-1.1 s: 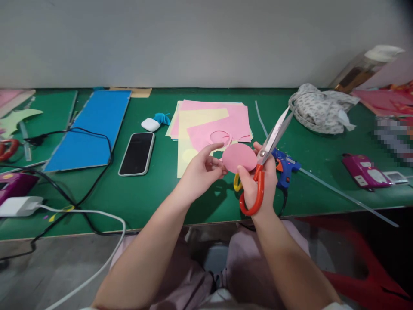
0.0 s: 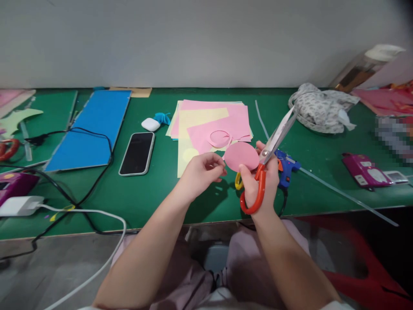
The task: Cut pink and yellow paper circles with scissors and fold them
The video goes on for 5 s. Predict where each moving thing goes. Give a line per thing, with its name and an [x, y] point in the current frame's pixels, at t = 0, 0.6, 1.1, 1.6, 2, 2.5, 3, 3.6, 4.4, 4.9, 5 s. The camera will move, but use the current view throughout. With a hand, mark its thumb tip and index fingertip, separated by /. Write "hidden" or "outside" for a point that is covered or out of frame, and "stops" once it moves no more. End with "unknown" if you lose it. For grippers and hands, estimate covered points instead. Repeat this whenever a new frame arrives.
pink paper circle: [241, 158] [241, 157] [240, 158] [240, 158] [243, 156] [241, 156] [242, 156] [242, 157] [233, 163] [237, 161] [238, 161]
left hand: [228, 170]/[225, 168] [229, 168]/[227, 167] [230, 169]/[228, 168] [230, 168]/[227, 168] [232, 170]/[231, 168] [233, 166]/[227, 167] [230, 166]/[227, 165] [229, 166]/[227, 165] [219, 159]/[217, 166] [209, 175]/[203, 155] [203, 167]/[196, 148]

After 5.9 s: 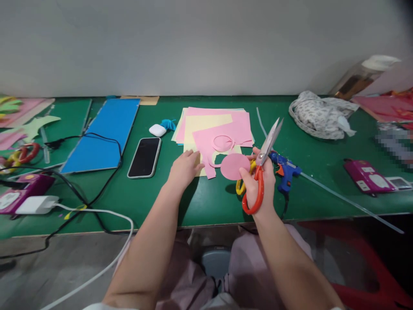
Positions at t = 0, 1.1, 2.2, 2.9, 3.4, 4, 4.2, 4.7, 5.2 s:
yellow paper circle: [196, 159] [217, 163] [230, 168] stops
left hand: [201, 163]/[201, 154] [221, 168]/[213, 134] [235, 169]/[230, 155] [235, 170]/[228, 154] [233, 170]/[227, 152] stops

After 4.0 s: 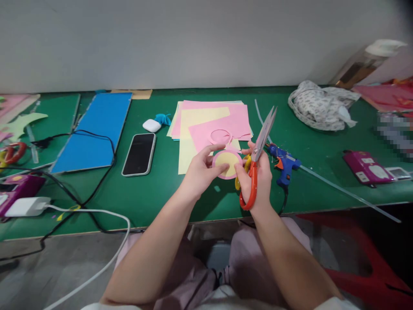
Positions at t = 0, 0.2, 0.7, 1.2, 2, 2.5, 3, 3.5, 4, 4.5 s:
pink paper circle: [228, 164] [228, 165] [232, 161] [230, 162] [229, 162] [229, 162] [229, 173] [224, 162] [224, 163] [229, 165]
yellow paper circle: [227, 164] [227, 165] [232, 161] [229, 162] [228, 162] [228, 162] [229, 173] [224, 162] [224, 163] [228, 166]
left hand: [231, 165]/[226, 147] [230, 163]/[225, 147] [234, 163]/[224, 145] [231, 163]/[223, 145] [230, 163]/[222, 144] [231, 163]/[223, 145] [232, 173]/[230, 152] [225, 161]/[215, 143] [227, 163]/[217, 145] [230, 166]/[214, 138]
right hand: [235, 163]/[245, 144] [235, 163]/[245, 144] [240, 161]/[251, 144] [238, 164]/[248, 145] [237, 163]/[246, 145] [236, 162]/[247, 144] [234, 165]/[241, 144] [231, 167]/[237, 145] [230, 167]/[236, 146] [233, 167]/[241, 144]

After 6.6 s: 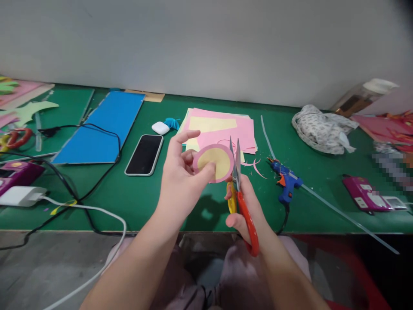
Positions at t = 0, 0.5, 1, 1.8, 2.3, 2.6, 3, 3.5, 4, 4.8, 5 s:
scissors with red and yellow handles: [237, 189] [237, 189] [237, 189] [235, 190] [234, 190] [233, 190] [232, 190] [232, 193] stops
pink paper circle: [214, 163] [214, 164] [214, 164] [209, 165] [206, 165] [204, 166] [202, 166] [198, 168] [196, 169] [194, 171] [193, 172]
yellow paper circle: [214, 164] [214, 165] [214, 165] [209, 165] [207, 165] [205, 166] [202, 167] [199, 168] [197, 169] [194, 171] [194, 172]
left hand: [215, 166]/[200, 134] [216, 165]/[202, 136] [216, 166]/[202, 136] [212, 167]/[200, 136] [206, 167]/[197, 135] [204, 168]/[196, 135] [202, 168]/[195, 136] [197, 170]/[194, 137] [194, 172]/[193, 137] [195, 172]/[193, 139] [194, 173]/[193, 140]
right hand: [228, 226]/[225, 177] [229, 221]/[225, 184] [228, 215]/[224, 181] unknown

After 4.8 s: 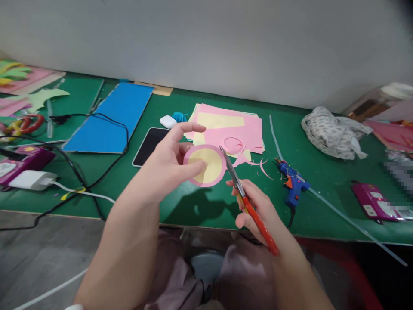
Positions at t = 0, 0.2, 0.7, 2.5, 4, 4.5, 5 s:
scissors with red and yellow handles: [241, 193] [242, 192] [244, 189] [247, 185] hidden hidden [246, 187]
pink paper circle: [205, 165] [204, 166] [213, 162] [221, 161] [222, 160] [222, 161] [219, 161]
yellow paper circle: [205, 165] [205, 166] [213, 162] [221, 161] [222, 160] [222, 161] [219, 161]
left hand: [206, 167]/[205, 133] [205, 168]/[205, 134] [211, 165]/[208, 132] [221, 163]/[215, 134] [221, 164]/[216, 135] [222, 164]/[216, 135] [219, 164]/[213, 134]
right hand: [236, 226]/[224, 185] [236, 225]/[224, 186] [254, 236]/[229, 177] [248, 221]/[231, 178] unknown

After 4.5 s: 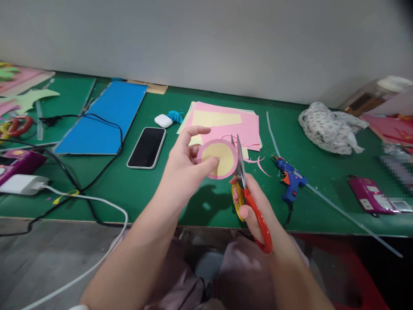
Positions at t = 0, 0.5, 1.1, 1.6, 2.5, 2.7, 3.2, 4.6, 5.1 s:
scissors with red and yellow handles: hidden [242, 185] [240, 187] [240, 188] [241, 191] [241, 190] [241, 191] [247, 194] [251, 190]
pink paper circle: [217, 159] [214, 160] [209, 160] [207, 161] [205, 163] [204, 164] [204, 165] [206, 170] [207, 171]
yellow paper circle: [217, 159] [214, 160] [209, 160] [208, 161] [206, 163] [205, 164] [205, 165] [206, 170] [207, 171]
left hand: [217, 162]/[210, 133] [214, 163]/[208, 133] [207, 163]/[204, 131] [205, 164]/[202, 132] [202, 164]/[203, 133] [202, 165]/[203, 134] [203, 165]/[204, 135] [203, 169]/[209, 142] [204, 169]/[210, 145]

